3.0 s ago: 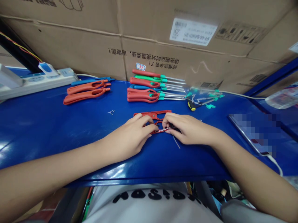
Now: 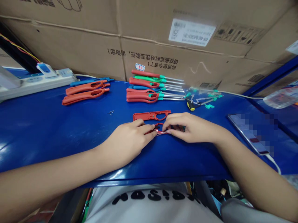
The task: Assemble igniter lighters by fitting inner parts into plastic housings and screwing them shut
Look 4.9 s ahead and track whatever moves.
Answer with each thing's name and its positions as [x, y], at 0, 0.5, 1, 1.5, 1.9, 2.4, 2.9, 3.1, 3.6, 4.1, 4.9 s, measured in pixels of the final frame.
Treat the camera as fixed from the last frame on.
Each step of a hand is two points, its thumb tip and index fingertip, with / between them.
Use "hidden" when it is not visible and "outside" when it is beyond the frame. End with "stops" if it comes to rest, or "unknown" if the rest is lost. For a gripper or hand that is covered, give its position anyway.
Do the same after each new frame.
left hand: [148, 138]/[155, 134] [148, 139]/[154, 134] [146, 139]/[155, 133] [149, 143]/[154, 140] [152, 144]/[155, 139] [152, 144]/[155, 139] [152, 144]/[155, 139] [152, 144]/[156, 139] [152, 144]/[155, 139] [153, 143]/[157, 139] [152, 136]/[158, 130]
right hand: [170, 132]/[166, 134] [168, 138]/[172, 136] [171, 129]/[168, 132] [170, 128]/[167, 131] [170, 132]/[164, 132] [170, 133]/[163, 132] [169, 133]/[163, 132] [170, 134]/[163, 133] [170, 135]/[162, 133] [170, 135]/[162, 133] [214, 92]/[209, 83]

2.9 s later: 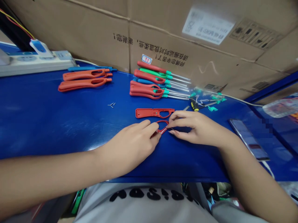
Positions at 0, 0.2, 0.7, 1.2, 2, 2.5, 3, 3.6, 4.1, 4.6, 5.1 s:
red lighter housing half with metal nozzle: [159, 128] [159, 128] [159, 128] [159, 128] [161, 123] [159, 129] [160, 130] stops
left hand: [154, 142]/[157, 137] [154, 142]/[158, 137] [154, 142]/[157, 137] [156, 141]/[159, 137] [155, 134]/[162, 128] [149, 131]/[160, 127] [152, 132]/[160, 130] [152, 133]/[158, 131] [150, 133]/[158, 131] [151, 133]/[158, 131] [153, 133]/[159, 132]
right hand: [173, 133]/[167, 131] [174, 133]/[166, 131] [174, 134]/[166, 131] [174, 134]/[165, 132] [221, 94]/[216, 85] [209, 97]/[207, 90] [204, 98]/[203, 91] [197, 98]/[189, 95] [196, 95]/[191, 98] [205, 90]/[197, 94] [186, 120]/[186, 114]

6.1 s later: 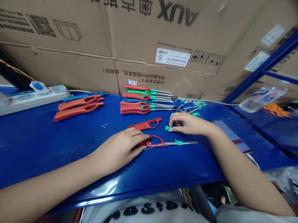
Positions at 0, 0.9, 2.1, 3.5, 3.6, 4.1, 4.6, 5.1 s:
red lighter housing half with metal nozzle: [149, 142] [146, 143] [144, 143] [143, 143] [144, 143] [144, 143] [144, 143] [148, 140]
green plastic trigger: [168, 128] [152, 141] [148, 141] [148, 141] [148, 141] [149, 141] [148, 142] [151, 140]
left hand: [145, 146]/[152, 139] [144, 147]/[148, 142] [143, 148]/[146, 142] [143, 147]/[146, 141] [144, 146]/[147, 141] [144, 146]/[146, 142] [144, 146]/[151, 139] [138, 148]/[151, 140]
right hand: [169, 130]/[171, 129] [159, 142]/[159, 143] [155, 143]/[156, 146] [153, 143]/[155, 145] [153, 144]/[156, 145] [156, 145]/[155, 146] [157, 142]/[156, 146] [176, 112]/[172, 110]

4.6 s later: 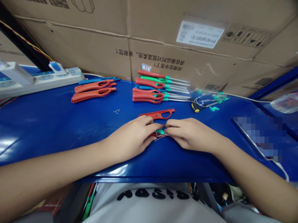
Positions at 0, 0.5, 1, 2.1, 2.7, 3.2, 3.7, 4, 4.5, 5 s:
red lighter housing half with metal nozzle: [156, 133] [160, 130] [159, 129] [161, 130] [158, 129] stops
green plastic trigger: [160, 132] [164, 130] [163, 130] [164, 129] stops
clear gas tank with white valve: hidden hidden hidden [209, 92] [163, 120] [158, 123] [155, 122] [151, 120] [152, 121] [153, 123]
left hand: [156, 135]/[164, 129] [149, 137]/[163, 130] [143, 135]/[161, 129] [152, 133]/[162, 126] [165, 130]/[170, 118] [167, 131]/[167, 128] [164, 127]/[160, 123] [161, 120]/[157, 123] [163, 118]/[158, 127] [164, 122]/[161, 129]
right hand: [170, 133]/[168, 137] [194, 103]/[189, 101] [223, 104]/[222, 102] [211, 96]/[209, 94] [160, 127]/[159, 119] [165, 125]/[162, 122] [168, 115]/[164, 114] [166, 135]/[163, 124] [164, 123]/[163, 123] [168, 123]/[163, 125]

